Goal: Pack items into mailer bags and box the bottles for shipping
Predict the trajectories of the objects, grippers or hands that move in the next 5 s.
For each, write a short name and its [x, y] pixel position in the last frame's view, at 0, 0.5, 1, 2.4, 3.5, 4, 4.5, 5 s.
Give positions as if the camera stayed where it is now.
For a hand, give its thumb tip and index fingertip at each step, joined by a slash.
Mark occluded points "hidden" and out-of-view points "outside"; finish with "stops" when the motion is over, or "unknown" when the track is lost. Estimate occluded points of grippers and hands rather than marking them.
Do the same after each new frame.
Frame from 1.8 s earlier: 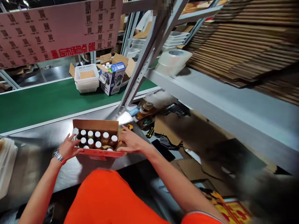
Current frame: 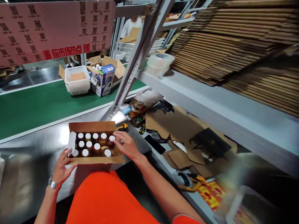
white paper label slip: hidden hidden hidden hidden [98, 174] [103, 175] [117, 149] [118, 144]
white-capped amber tea bottle: [107, 152] [109, 148] [109, 151] [113, 150] [113, 150] [113, 150] hidden hidden
left hand: [75, 162]/[74, 161] [76, 163]/[76, 163] [78, 163]/[77, 164] [59, 169]/[59, 164] [92, 169]/[94, 170] [95, 176]/[91, 181] [105, 157]/[102, 149] [112, 152]/[105, 157]
right hand: [113, 140]/[110, 136] [112, 152]/[110, 148] [118, 152]/[117, 151] [107, 142]/[103, 138] [103, 163]/[100, 160] [106, 171]/[105, 168] [121, 141]/[118, 136] [119, 136]/[117, 132]

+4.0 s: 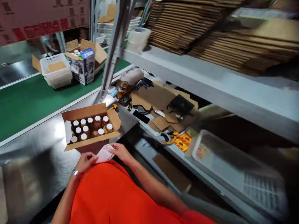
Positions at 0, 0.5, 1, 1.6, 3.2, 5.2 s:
white paper label slip: [105, 154] [110, 126] [110, 123] [111, 123] [111, 124] [135, 72]
left hand: [98, 156]/[95, 162] [104, 137]/[100, 132] [109, 131]/[104, 137] [112, 131]/[107, 136] [112, 133]/[108, 138] [81, 149]/[64, 137]
right hand: [107, 149]/[105, 148] [115, 119]/[112, 116] [112, 115]/[110, 112] stops

